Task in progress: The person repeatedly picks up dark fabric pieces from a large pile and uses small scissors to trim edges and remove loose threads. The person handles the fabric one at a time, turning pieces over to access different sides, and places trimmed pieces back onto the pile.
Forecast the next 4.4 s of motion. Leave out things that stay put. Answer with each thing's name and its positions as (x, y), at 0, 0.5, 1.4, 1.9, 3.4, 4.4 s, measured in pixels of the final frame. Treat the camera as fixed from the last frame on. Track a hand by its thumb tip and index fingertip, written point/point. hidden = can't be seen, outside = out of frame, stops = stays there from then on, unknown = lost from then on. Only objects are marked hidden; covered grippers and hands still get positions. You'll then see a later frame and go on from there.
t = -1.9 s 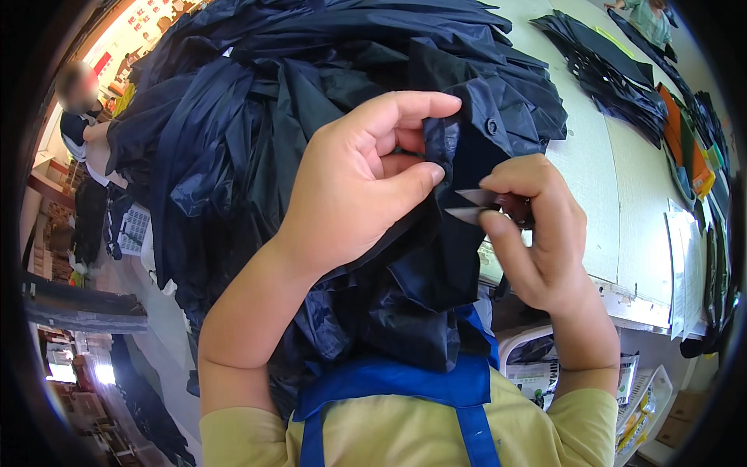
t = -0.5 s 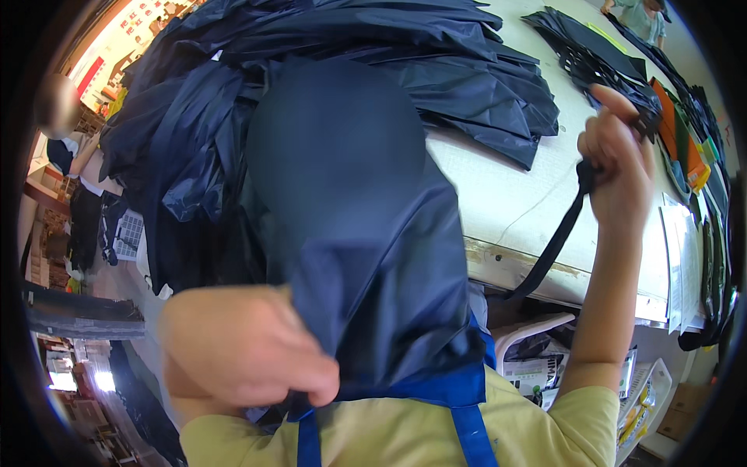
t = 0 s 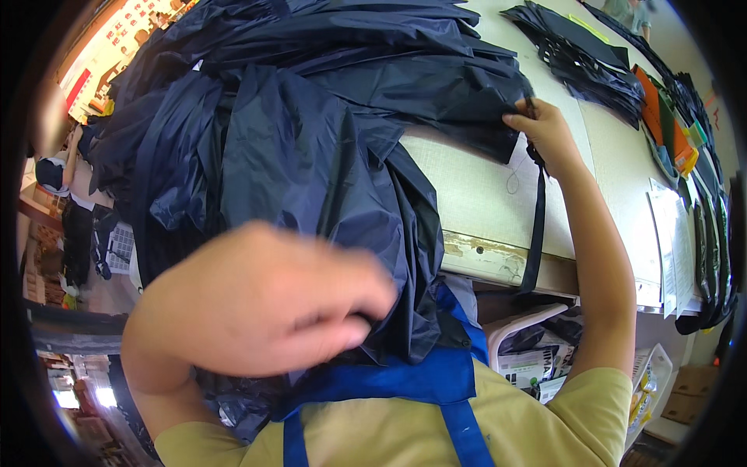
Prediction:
small thread snips with black strap: (531, 111) (588, 125) (543, 162) (586, 111) (540, 183) (529, 154)
dark navy fabric piece 1: (362, 280) (342, 297) (342, 297) (342, 297) hidden hidden
dark navy fabric piece 2: (479, 105) (436, 91) (419, 143) (400, 139) (440, 132) (389, 193)
left hand: (345, 333)/(374, 287) (396, 158)/(381, 121) (319, 135)/(341, 59) (277, 101)/(274, 148) (410, 162)/(406, 133) (327, 225)/(305, 154)
right hand: (506, 118)/(512, 110) (522, 132)/(547, 70) (497, 166)/(483, 157) (567, 89)/(547, 94) (510, 189)/(481, 98) (485, 155)/(483, 154)

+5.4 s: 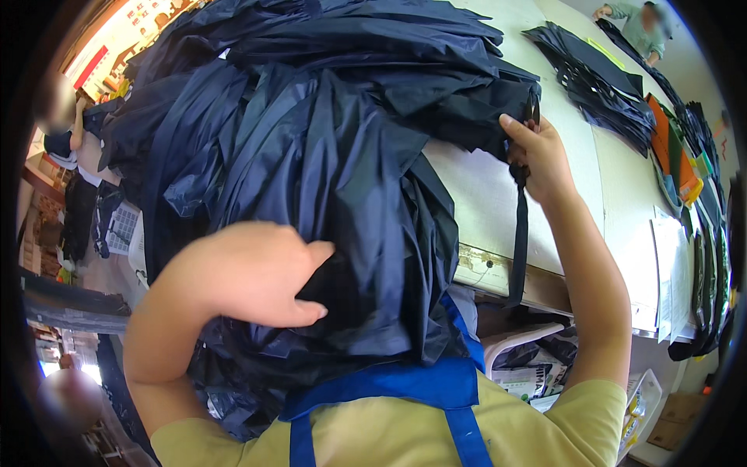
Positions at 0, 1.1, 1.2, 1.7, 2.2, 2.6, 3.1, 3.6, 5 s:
small thread snips with black strap: (532, 113) (505, 124) (503, 117) (503, 123) (511, 140) (527, 120) (447, 148) (506, 119) (430, 165)
dark navy fabric piece 2: (362, 269) (350, 296) stops
dark navy fabric piece 3: (473, 111) (401, 159) (398, 160) (374, 165) (378, 172) (364, 178) (379, 155) (395, 163) (384, 200)
left hand: (307, 296)/(330, 247) (331, 108)/(326, 152) (323, 103)/(334, 141) (295, 110)/(322, 132) (283, 122)/(305, 140) (261, 156)/(264, 134) (384, 117)/(388, 79) (351, 128)/(370, 102) (383, 158)/(400, 143)
right hand: (502, 118)/(513, 125) (472, 132)/(468, 121) (472, 126)/(467, 126) (462, 170)/(472, 122) (486, 158)/(475, 142) (493, 138)/(490, 117) (404, 168)/(425, 134) (479, 124)/(474, 110) (430, 190)/(434, 153)

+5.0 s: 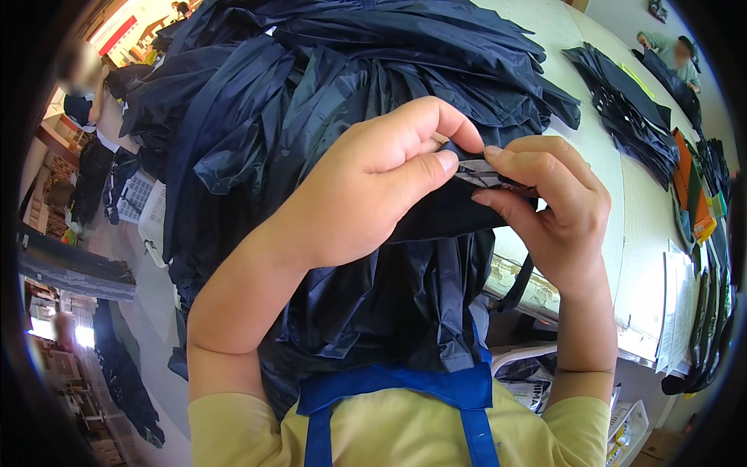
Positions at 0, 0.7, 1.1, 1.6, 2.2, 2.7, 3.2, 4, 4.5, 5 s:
small thread snips with black strap: (490, 176) (526, 179) (512, 184) (547, 141) (499, 144) (508, 145) (521, 155) (531, 173) (560, 154) (564, 158)
dark navy fabric piece 3: (444, 204) (441, 200) (445, 202) (371, 261) (334, 299) hidden hidden hidden hidden hidden
dark navy fabric piece 4: hidden hidden hidden (467, 128) (449, 137) (415, 181) (440, 190) (372, 234) (417, 226) hidden
dark navy fabric piece 5: hidden hidden hidden hidden hidden hidden hidden (477, 175) (488, 160) (481, 180)
left hand: (452, 163)/(463, 150) (437, 161)/(452, 150) (439, 170)/(453, 164) (340, 270)/(372, 241) (307, 313)/(339, 286) (307, 341)/(302, 319) (426, 145)/(430, 138) (375, 212)/(382, 176) (466, 134)/(458, 140) (476, 195)/(465, 173)
right hand: (485, 200)/(498, 166) (509, 195)/(527, 159) (500, 203)/(515, 174) (524, 144)/(525, 121) (499, 158)/(478, 130) (477, 157)/(477, 157) (486, 177)/(483, 166) (527, 186)/(515, 167) (530, 181)/(524, 159) (521, 166)/(518, 163)

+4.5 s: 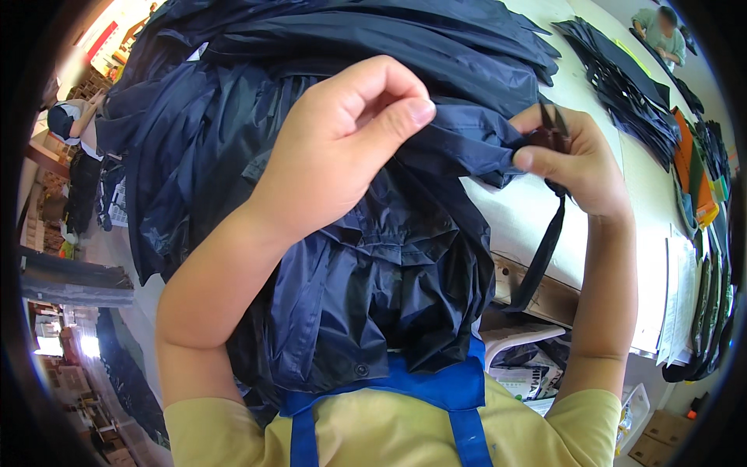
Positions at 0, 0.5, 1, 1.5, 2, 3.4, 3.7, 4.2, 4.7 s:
small thread snips with black strap: (552, 132) (557, 137) (526, 134) (546, 205) (494, 238) (556, 99) (580, 137) (621, 117) (615, 113)
dark navy fabric piece 5: (461, 142) (451, 168) (430, 151) (445, 162) (437, 173) (417, 262) hidden hidden hidden
dark navy fabric piece 6: hidden hidden hidden hidden hidden (501, 111) (479, 153) (467, 136) (475, 153)
left hand: (428, 113)/(420, 121) (446, 187)/(430, 161) (379, 82)/(363, 69) (432, 116)/(415, 127) (440, 128)/(419, 142) (424, 315)/(433, 276) (482, 214)/(479, 84) (366, 117)/(367, 125) (350, 196)/(342, 176)
right hand: (516, 165)/(509, 139) (502, 149)/(498, 145) (483, 141)/(483, 137) (482, 170)/(499, 138) (459, 217)/(469, 207) (540, 107)/(538, 89) (516, 154)/(524, 101) (568, 129)/(579, 77) (586, 112)/(587, 129)

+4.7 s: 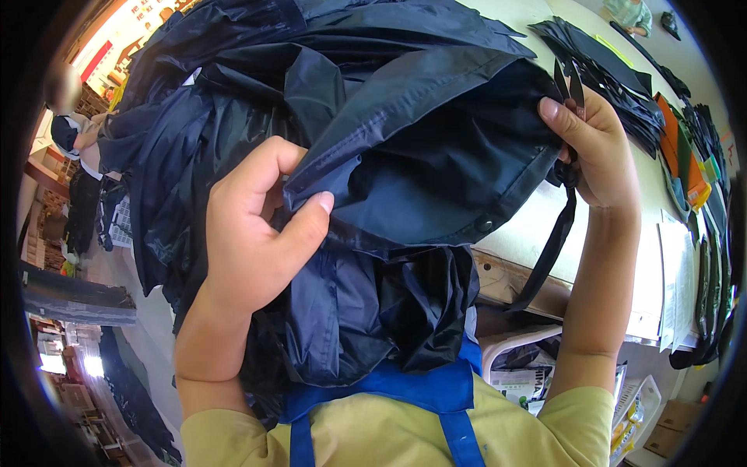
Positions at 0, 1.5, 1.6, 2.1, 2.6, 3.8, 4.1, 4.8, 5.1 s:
small thread snips with black strap: (572, 98) (563, 110) (544, 149) (504, 188) (555, 141) (530, 176) (516, 173) (567, 101) (430, 3)
dark navy fabric piece 6: (432, 152) (450, 179) (453, 178) (449, 189) (448, 178) (436, 184) (438, 188) (384, 306) (377, 308)
left hand: (324, 199)/(316, 182) (468, 138)/(442, 125) (455, 138)/(433, 127) (457, 154)/(435, 138) (461, 150)/(438, 141) (457, 148)/(431, 143) (458, 154)/(432, 145) (452, 287)/(468, 241) (432, 324)/(448, 243)
right hand: (540, 102)/(547, 118) (513, 141)/(512, 124) (488, 165)/(505, 155) (478, 188)/(493, 169) (535, 160)/(550, 126) (528, 198)/(539, 163) (514, 190)/(527, 160) (562, 108)/(559, 88) outside

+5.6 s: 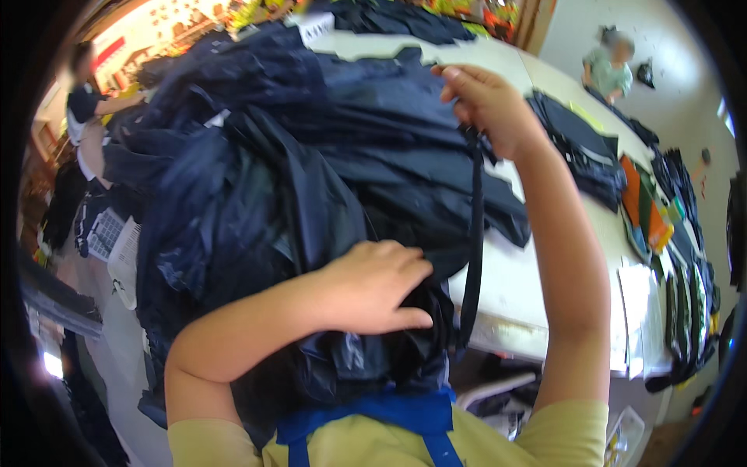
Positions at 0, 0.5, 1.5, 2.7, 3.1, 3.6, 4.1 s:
small thread snips with black strap: (453, 84) (500, 213) (442, 196) (429, 221) (536, 198) (465, 229) (507, 191)
dark navy fabric piece 7: hidden (459, 218) (406, 248) (408, 250) (408, 278) (393, 309) (393, 309)
dark navy fabric piece 8: hidden hidden hidden hidden (442, 223) (440, 223) (460, 221)
left hand: (424, 321)/(426, 266) (445, 272)/(454, 240) (408, 209)/(408, 173) (412, 204)/(402, 193) (388, 273)/(412, 243) (407, 265)/(412, 250) (437, 256)/(440, 205)
right hand: (447, 72)/(435, 75) (487, 223)/(480, 204) (425, 215)/(418, 186) (436, 237)/(439, 213) (504, 201)/(512, 181) (477, 236)/(460, 216) (488, 196)/(479, 191)

